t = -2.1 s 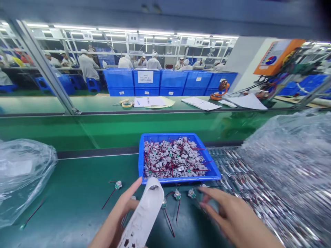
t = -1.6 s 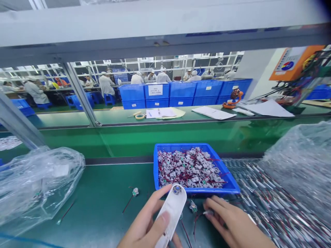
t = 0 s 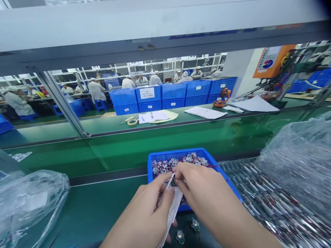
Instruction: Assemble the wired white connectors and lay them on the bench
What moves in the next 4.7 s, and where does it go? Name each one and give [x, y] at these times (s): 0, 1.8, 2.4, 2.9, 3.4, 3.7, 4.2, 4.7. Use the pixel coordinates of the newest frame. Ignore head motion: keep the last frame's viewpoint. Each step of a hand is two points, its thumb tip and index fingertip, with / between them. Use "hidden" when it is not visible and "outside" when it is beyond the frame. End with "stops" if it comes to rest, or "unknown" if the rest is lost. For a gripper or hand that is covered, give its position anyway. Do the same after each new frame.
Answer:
white plastic housing: [172, 205] [247, 132] stops
wired white connector: hidden hidden hidden hidden [161, 161] [159, 157] [168, 161] [171, 162]
thin metal insert with leads: hidden hidden hidden [245, 171] [194, 161] [179, 158] [201, 168] [200, 171]
left hand: [173, 182]/[174, 177] [169, 193]/[175, 189] [181, 194]/[186, 197] [170, 178]/[176, 180] [165, 162]/[164, 156] [162, 157]/[157, 161] [172, 163]/[168, 153] [177, 168]/[173, 155]
right hand: [187, 181]/[183, 187] [211, 133]/[212, 133] [251, 200]/[251, 196] [248, 174]/[241, 177] [202, 159]/[199, 160] [176, 161]/[180, 183] [179, 162]/[184, 184] [180, 167]/[184, 190]

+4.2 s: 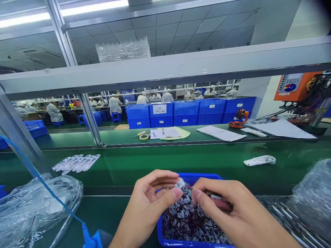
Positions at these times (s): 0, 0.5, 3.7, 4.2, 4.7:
left hand: [184, 187]/[180, 177] [188, 193]/[185, 179] [182, 209]/[181, 206] [181, 209]/[178, 204] [206, 223]/[193, 213]
right hand: [190, 188]/[195, 212] [191, 193]/[195, 218] unknown

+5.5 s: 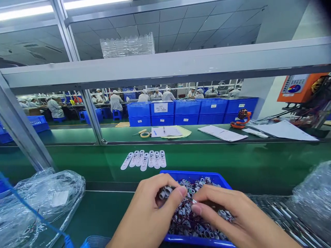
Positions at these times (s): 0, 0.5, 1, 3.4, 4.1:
wired white connector: [165, 194] [173, 205] [172, 190] [199, 200] [194, 207]
thin metal insert with leads: [195, 203] [212, 210] [230, 219] [190, 198] [193, 213]
left hand: [184, 185]/[182, 202] [196, 202]/[193, 216] [186, 188]/[183, 180] [191, 206]/[204, 197] [213, 227]/[209, 206]

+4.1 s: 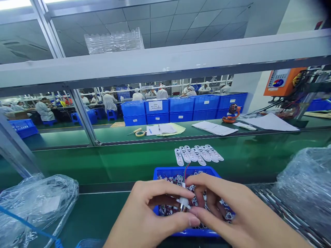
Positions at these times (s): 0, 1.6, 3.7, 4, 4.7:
wired white connector: [184, 202] [176, 210] hidden hidden hidden
left hand: [201, 219]/[197, 199] [181, 208]/[184, 205] [173, 222]/[176, 234] [166, 224]/[176, 231] [169, 234]/[178, 226]
right hand: [192, 200]/[182, 190] [190, 215]/[181, 218] outside [252, 188]/[244, 188] [250, 184]/[252, 185]

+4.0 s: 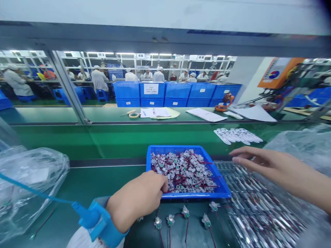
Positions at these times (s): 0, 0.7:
left hand: [156, 190]/[165, 196] [159, 198]/[167, 192]

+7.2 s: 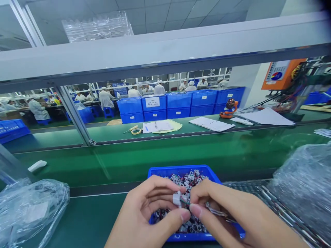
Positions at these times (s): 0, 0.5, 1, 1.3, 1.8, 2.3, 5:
wired white connector: [177, 199] [183, 207] [186, 209] [193, 218] [181, 201] [182, 201] hidden
thin metal insert with leads: [212, 210] [212, 213] [212, 216] [203, 215] [189, 203] [176, 202] hidden
white plastic housing: [37, 165] [37, 165] [37, 165] [37, 165] [37, 165] [37, 165] [104, 163]
left hand: [189, 203]/[182, 189] [187, 212]/[193, 203] [192, 215]/[193, 208] [193, 228]/[195, 222] [178, 200]/[178, 206] [180, 204]/[183, 210] [109, 161]/[106, 157]

